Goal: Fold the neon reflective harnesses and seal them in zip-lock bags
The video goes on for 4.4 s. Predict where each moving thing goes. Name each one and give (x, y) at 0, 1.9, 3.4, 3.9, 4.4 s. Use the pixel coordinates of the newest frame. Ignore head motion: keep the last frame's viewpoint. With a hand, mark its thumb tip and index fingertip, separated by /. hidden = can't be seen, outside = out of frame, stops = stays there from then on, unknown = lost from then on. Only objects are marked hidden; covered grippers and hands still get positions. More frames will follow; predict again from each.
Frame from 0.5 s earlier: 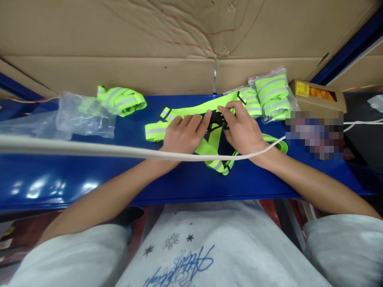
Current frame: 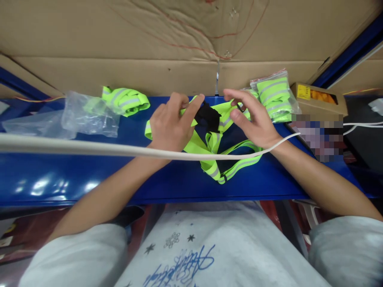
neon yellow reflective harness with black buckle: (211, 139) (211, 109) (214, 126) (222, 124) (206, 119)
left hand: (187, 114)/(199, 97) (221, 117)/(227, 130) (149, 171)/(162, 153) (206, 142)/(193, 107) (223, 150)/(220, 144)
right hand: (226, 116)/(216, 100) (244, 2)/(255, 12) (252, 65)/(255, 66) (249, 67)/(253, 69) (242, 70)/(246, 73)

